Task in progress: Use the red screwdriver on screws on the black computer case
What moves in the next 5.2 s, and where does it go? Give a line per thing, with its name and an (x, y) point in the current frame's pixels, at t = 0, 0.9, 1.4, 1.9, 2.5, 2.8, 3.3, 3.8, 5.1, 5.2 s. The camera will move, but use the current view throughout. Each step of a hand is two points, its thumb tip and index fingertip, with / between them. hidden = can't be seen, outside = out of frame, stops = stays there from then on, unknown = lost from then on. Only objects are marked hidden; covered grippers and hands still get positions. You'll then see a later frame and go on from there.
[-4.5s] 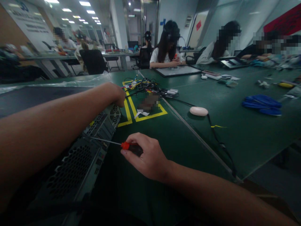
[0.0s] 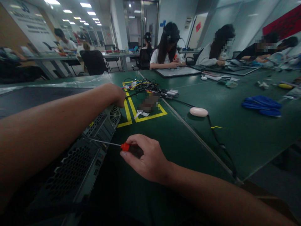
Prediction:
left hand: (120, 107)/(121, 103) (121, 106)/(119, 102) (128, 108)/(123, 101) (122, 109)/(121, 103) stops

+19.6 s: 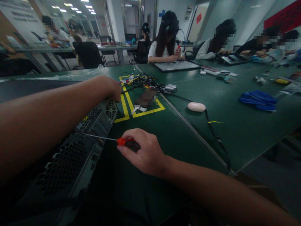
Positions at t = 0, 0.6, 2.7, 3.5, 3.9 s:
left hand: (123, 102)/(119, 93) (121, 103)/(118, 94) (119, 100)/(115, 96) (117, 101)/(115, 98) (120, 102)/(118, 95)

